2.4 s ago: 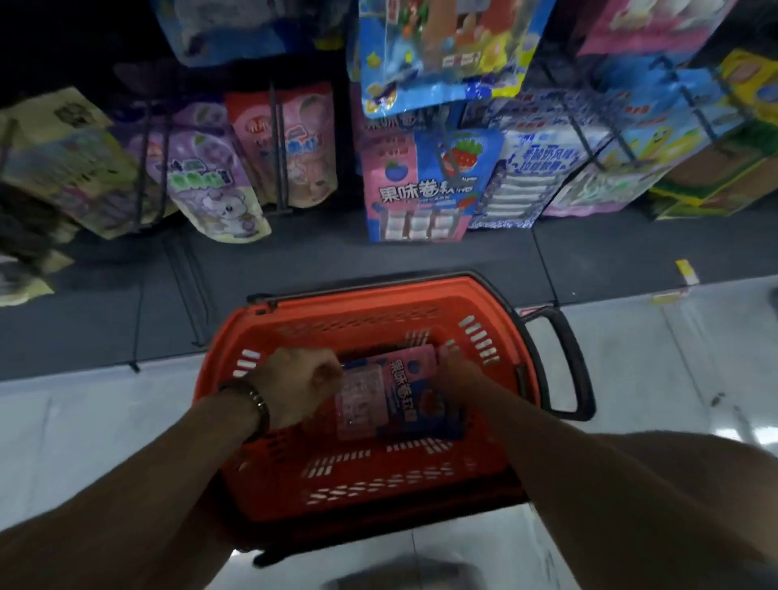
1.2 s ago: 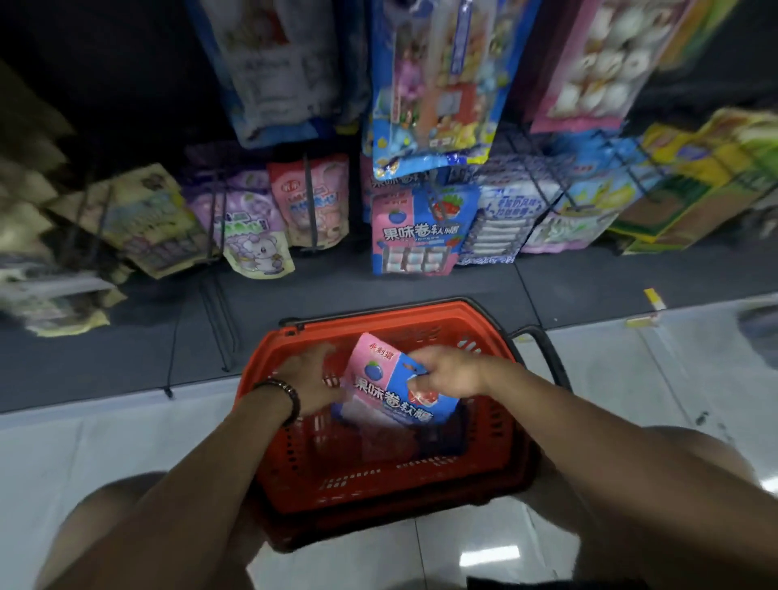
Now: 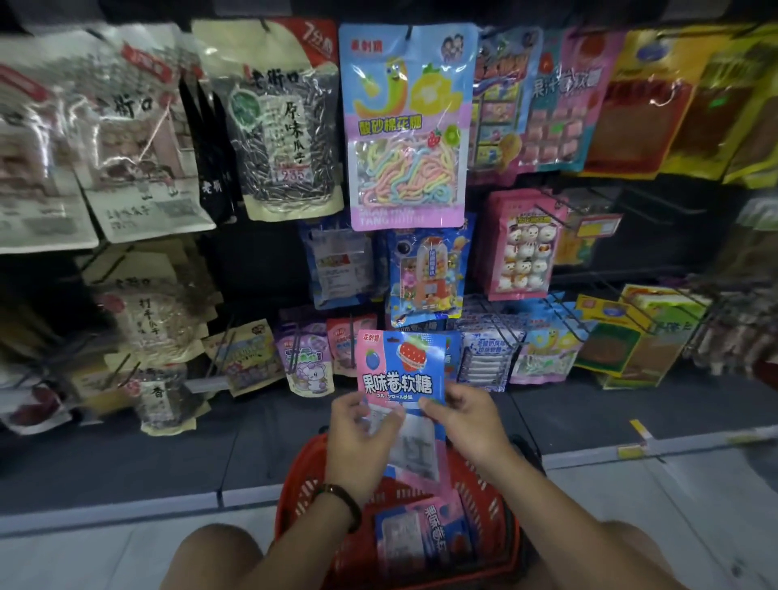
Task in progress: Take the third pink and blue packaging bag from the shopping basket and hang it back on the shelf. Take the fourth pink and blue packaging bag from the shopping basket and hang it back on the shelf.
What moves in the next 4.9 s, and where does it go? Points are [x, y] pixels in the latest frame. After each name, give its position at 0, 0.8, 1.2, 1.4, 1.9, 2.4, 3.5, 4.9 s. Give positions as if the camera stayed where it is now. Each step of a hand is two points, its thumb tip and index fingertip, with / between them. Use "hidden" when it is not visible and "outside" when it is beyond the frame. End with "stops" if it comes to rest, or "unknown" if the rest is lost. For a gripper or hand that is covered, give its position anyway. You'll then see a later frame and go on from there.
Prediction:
pink and blue candy bag: [402, 408] [406, 412] [421, 377] [433, 370] [437, 364] [432, 354] stops
pink and blue candy bag: [423, 535] [423, 535] [423, 535] [423, 535] [423, 535] [423, 535] [423, 535] [414, 510]
left hand: [402, 409]/[367, 398] [374, 390]/[385, 385] [385, 361]/[393, 366] [393, 370]/[398, 370] [409, 372]/[415, 375] [406, 359]/[414, 363] [393, 437]/[393, 441] [384, 498]/[388, 469]
right hand: [419, 401]/[418, 402] [448, 358]/[453, 372] [458, 359]/[453, 363] [463, 364]/[456, 363] [460, 370]/[456, 367] [454, 353]/[453, 364] [426, 463]/[431, 461] [417, 493]/[416, 494]

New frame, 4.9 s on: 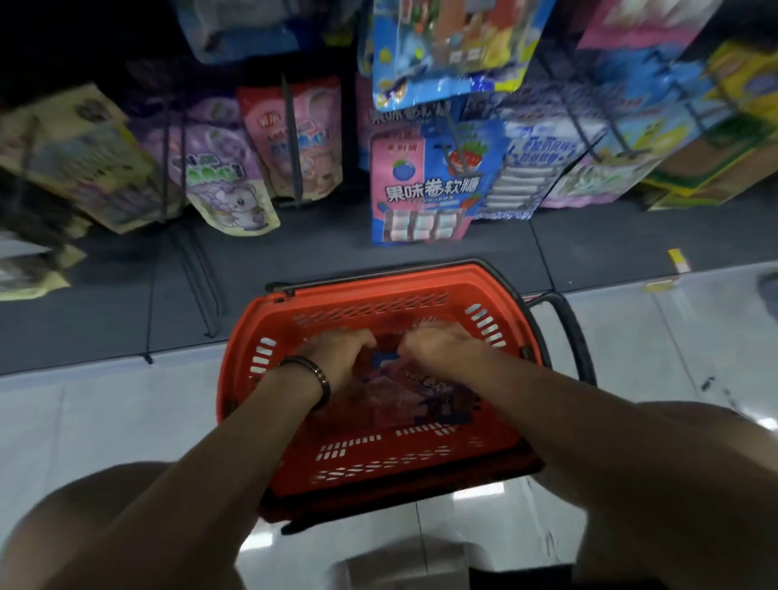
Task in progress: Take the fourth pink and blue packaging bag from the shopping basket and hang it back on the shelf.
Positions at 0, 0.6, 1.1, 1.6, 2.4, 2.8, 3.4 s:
pink and blue candy bag: [407, 387] [409, 392] [427, 395] [421, 338] [467, 386] [482, 265] [451, 216]
left hand: [370, 389]/[373, 346] [395, 394]/[375, 397] [397, 404]/[390, 383] [460, 402]/[419, 355] [411, 353]/[402, 299] [411, 265]/[424, 260] [407, 207]/[412, 212]
right hand: [412, 368]/[409, 365] [431, 331]/[442, 288] [510, 386]/[483, 362] [463, 395]/[463, 377] [572, 284]/[558, 272] [545, 245]/[547, 241] [495, 212]/[487, 209]

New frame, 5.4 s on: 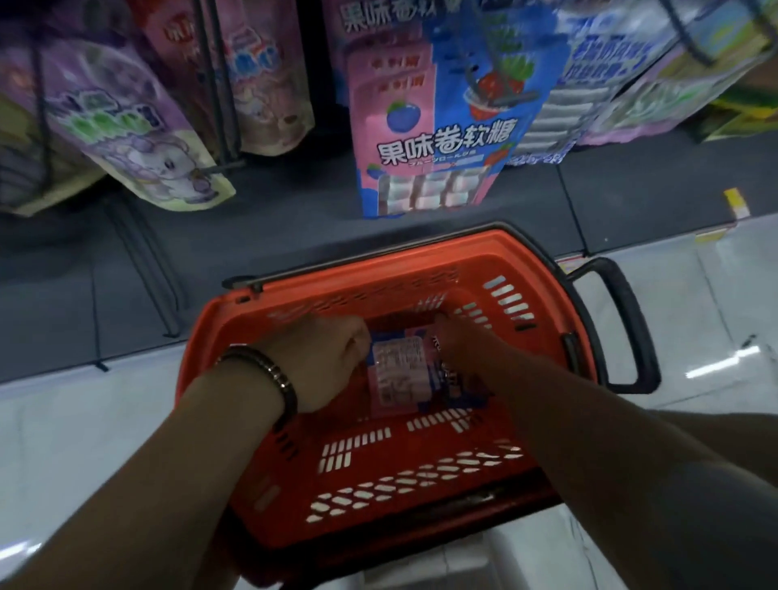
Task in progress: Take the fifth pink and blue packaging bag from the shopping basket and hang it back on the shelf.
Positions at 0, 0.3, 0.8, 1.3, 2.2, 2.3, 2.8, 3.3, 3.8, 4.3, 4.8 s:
pink and blue candy bag: [419, 369] [421, 373] [442, 384] [541, 589] hidden hidden [747, 545] [585, 236] [495, 148] [477, 146] [463, 133]
left hand: [362, 339]/[364, 350] [360, 336]/[366, 340] [395, 392]/[383, 341] [448, 460]/[433, 421] unknown
right hand: [438, 344]/[441, 339] [434, 338]/[438, 323] [447, 342]/[431, 331] [673, 371]/[741, 260] unknown

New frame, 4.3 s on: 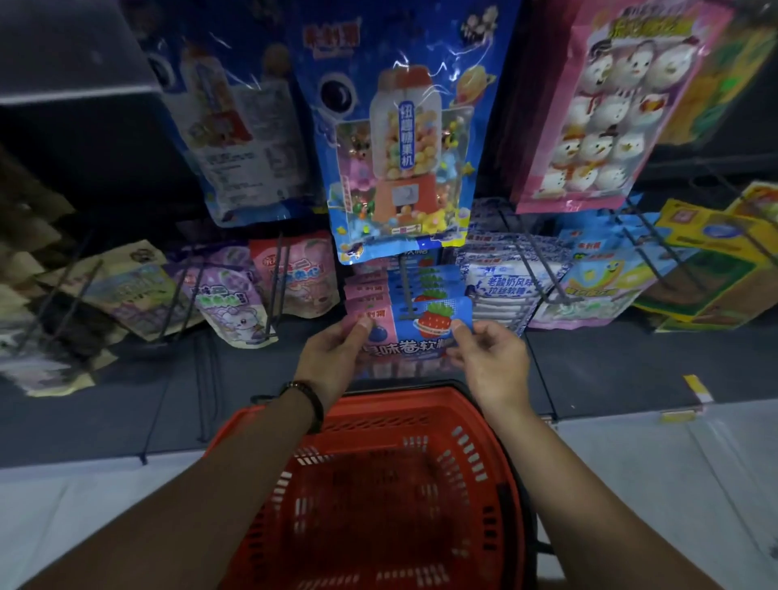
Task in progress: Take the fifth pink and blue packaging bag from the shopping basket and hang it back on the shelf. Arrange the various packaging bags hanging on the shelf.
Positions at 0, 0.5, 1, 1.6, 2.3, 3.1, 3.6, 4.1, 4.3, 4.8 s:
pink and blue candy bag: [408, 333] [406, 324] [405, 330] [404, 320] [399, 284] stops
white and blue yogurt candy bag: [504, 287] [504, 287] [504, 287] [504, 287] [504, 287] [514, 284] [530, 258] [569, 252] stops
left hand: [366, 320]/[379, 329] [369, 316]/[380, 328] [371, 304]/[371, 322] [392, 381]/[390, 308] [394, 328]/[383, 265] [491, 354]/[493, 276] [490, 320]/[483, 254] [473, 383]/[471, 364] [461, 385]/[476, 380] [349, 279]/[377, 179]
right hand: [456, 317]/[455, 336] [449, 310]/[451, 323] [447, 319]/[459, 316] [421, 375]/[430, 309] [407, 328]/[412, 269] [518, 322]/[520, 305] [508, 294]/[510, 294] [484, 345]/[486, 330] [489, 329]/[477, 313] [447, 285]/[421, 180]

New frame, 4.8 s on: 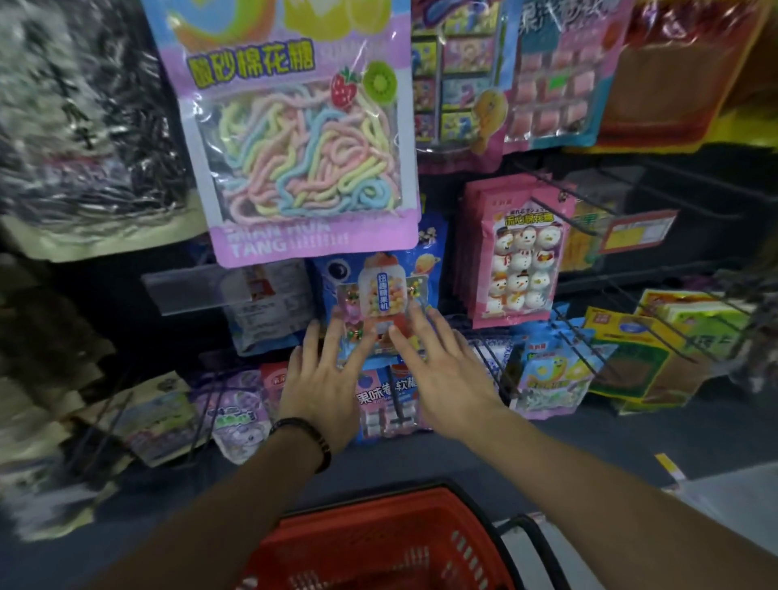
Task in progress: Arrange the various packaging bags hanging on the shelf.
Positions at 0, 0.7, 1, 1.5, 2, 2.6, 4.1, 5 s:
blue gumball machine candy bag: [384, 298] [378, 297] [358, 284] stops
blue and purple marshmallow bag: [298, 128] [298, 128] [298, 128] [314, 108] [321, 117] [311, 77] [291, 49] [291, 49]
black sunflower seed bag: [85, 128] [85, 128] [85, 128] [85, 128] [85, 128] [85, 128] [79, 53] outside
left hand: [350, 394]/[368, 322] [353, 384]/[362, 312] [336, 390]/[338, 383] [197, 248]/[218, 137] [273, 208]/[270, 78] [292, 150]/[273, 58] [123, 134]/[63, 0] outside
right hand: [425, 392]/[398, 320] [432, 372]/[396, 303] [442, 381]/[399, 338] [419, 209]/[363, 103] [382, 184]/[323, 70] [367, 131]/[323, 26] [125, 108]/outside outside

